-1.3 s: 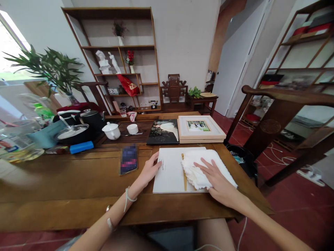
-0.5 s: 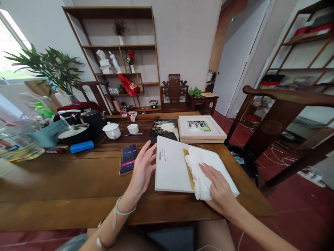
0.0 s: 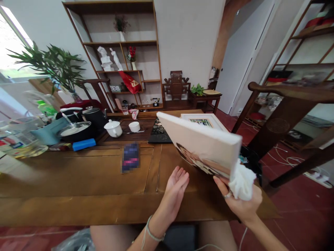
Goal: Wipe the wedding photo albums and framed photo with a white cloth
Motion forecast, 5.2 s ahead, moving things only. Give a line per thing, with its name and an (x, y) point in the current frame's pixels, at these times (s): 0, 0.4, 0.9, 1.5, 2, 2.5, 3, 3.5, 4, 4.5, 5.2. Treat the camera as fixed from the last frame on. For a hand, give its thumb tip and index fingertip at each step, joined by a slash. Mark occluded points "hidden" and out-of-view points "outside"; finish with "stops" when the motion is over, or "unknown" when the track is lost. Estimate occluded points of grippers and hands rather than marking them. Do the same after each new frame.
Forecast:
white cloth: (242, 181) (242, 167) (232, 160) (221, 173) stops
white wedding album with couple portrait: (201, 148) (199, 154) (174, 165) (158, 188) (149, 192) (152, 189) (151, 187) (147, 152) (157, 129) (162, 130) (165, 130)
black wedding album with bride in gown: (159, 131) (159, 131) (159, 131) (159, 131) (161, 130) (162, 129) (161, 127) (152, 106) hidden (188, 116) (197, 115)
left hand: (185, 175)/(181, 166) (185, 177)/(178, 163) (153, 186)/(141, 171) (139, 209)/(133, 188) (137, 213)/(130, 195) (140, 209)/(132, 193) (139, 208)/(134, 193) (138, 166)/(135, 159) (157, 135)/(155, 131) (160, 134)/(158, 132) (163, 136)/(161, 135)
right hand: (216, 177)/(223, 181) (222, 163)/(221, 153) (238, 179)/(231, 165) (187, 131)/(187, 120) (171, 145)/(168, 133) (169, 141)/(160, 132) (165, 136)/(160, 133) (176, 115)/(166, 110) (203, 124)/(190, 117) (222, 142)/(213, 135) (232, 139)/(227, 131)

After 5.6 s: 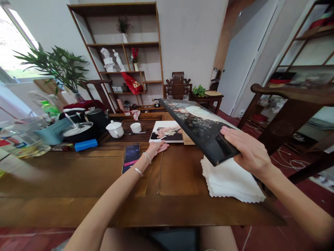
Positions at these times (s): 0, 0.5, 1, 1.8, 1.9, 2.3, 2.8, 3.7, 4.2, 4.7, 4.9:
white cloth: (231, 181) (231, 181) (231, 181) (231, 164) (251, 161) (238, 174) (222, 183) (213, 179) (212, 182) (219, 187) (219, 188)
black wedding album with bride in gown: (201, 125) (186, 142) (174, 160) (179, 186) (180, 188) (182, 198) (181, 189) (178, 172) stops
left hand: (165, 140)/(165, 140) (211, 191)/(195, 156) (182, 192)/(177, 191) unknown
right hand: (233, 145)/(223, 136) (215, 166)/(201, 158) (202, 196)/(188, 182) (245, 179)/(237, 166) (255, 173)/(254, 166) (248, 183)/(248, 175) (238, 194)/(231, 185) (213, 212)/(209, 181) (213, 200)/(216, 174) (236, 203)/(221, 186) (233, 191)/(220, 184)

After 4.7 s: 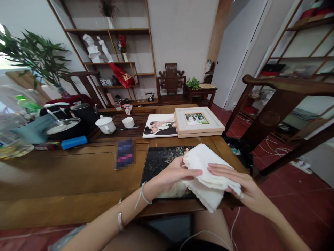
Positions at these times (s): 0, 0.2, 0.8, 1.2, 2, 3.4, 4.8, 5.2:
white cloth: (209, 174) (209, 175) (207, 175) (206, 174) (207, 175) (221, 172) (209, 151) (207, 148)
black wedding album with bride in gown: (168, 162) (168, 162) (168, 162) (168, 162) (168, 162) (168, 162) (182, 164) (183, 163)
left hand: (205, 172)/(201, 160) (208, 186)/(204, 160) (212, 182)/(209, 162) (202, 169)/(194, 151) (189, 169)/(190, 159) (179, 162)/(176, 161) (157, 164)/(157, 152) (159, 162)/(159, 150)
right hand: (225, 188)/(212, 174) (222, 177)/(211, 172) (217, 182)/(211, 173) (215, 193)/(208, 183) (228, 199)/(218, 196) (230, 175)/(225, 166) (215, 165)/(206, 148) (210, 159)/(204, 146)

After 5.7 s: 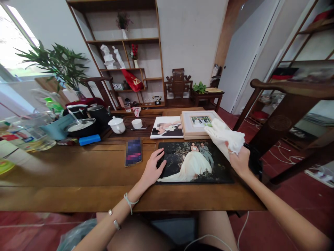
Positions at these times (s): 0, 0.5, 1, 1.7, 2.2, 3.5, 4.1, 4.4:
white cloth: (224, 137) (213, 144) (211, 145) (210, 146) (209, 146) (208, 152) (212, 158) (210, 150)
right hand: (226, 147)/(224, 145) (216, 155)/(210, 147) (214, 154)/(209, 145) (209, 155)/(201, 144) (208, 158)/(200, 142) (209, 164)/(198, 148) (212, 172)/(199, 153) (210, 161)/(200, 146)

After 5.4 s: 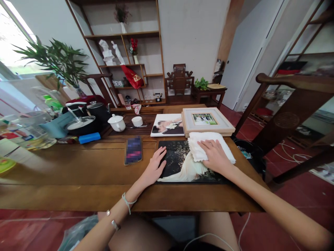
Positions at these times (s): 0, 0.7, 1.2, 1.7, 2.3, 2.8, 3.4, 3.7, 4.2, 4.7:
white cloth: (209, 147) (204, 149) (200, 154) (193, 174) (189, 158) (184, 167) (178, 141) (179, 142) (214, 148) (198, 163)
black wedding album with bride in gown: (190, 162) (187, 166) (178, 164) (196, 147) (219, 162) (213, 161) (188, 167) (188, 168) (191, 161) (171, 161)
right hand: (207, 159)/(198, 143) (198, 163)/(191, 146) (196, 168)/(187, 150) (185, 193)/(177, 167) (177, 174)/(173, 153) (166, 185)/(166, 161) (165, 146)/(168, 146) (168, 150)/(167, 143) (212, 161)/(202, 144) (197, 180)/(182, 158)

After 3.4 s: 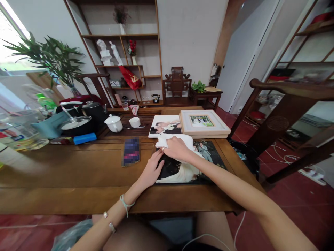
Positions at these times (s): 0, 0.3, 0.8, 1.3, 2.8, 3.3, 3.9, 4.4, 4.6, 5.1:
white cloth: (176, 142) (177, 143) (211, 149) (196, 164) (203, 158) (215, 167) (206, 145) (210, 169) (207, 151) (214, 165)
black wedding album with bride in gown: (186, 167) (186, 169) (189, 162) (169, 162) (179, 163) (187, 163) stops
right hand: (163, 147)/(167, 147) (166, 151)/(166, 144) (209, 162)/(199, 145) (195, 181)/(180, 158) (201, 176)/(187, 154) (214, 186)/(196, 161) (204, 159)/(193, 143) (215, 184)/(200, 159) (210, 164)/(198, 146) (216, 182)/(202, 159)

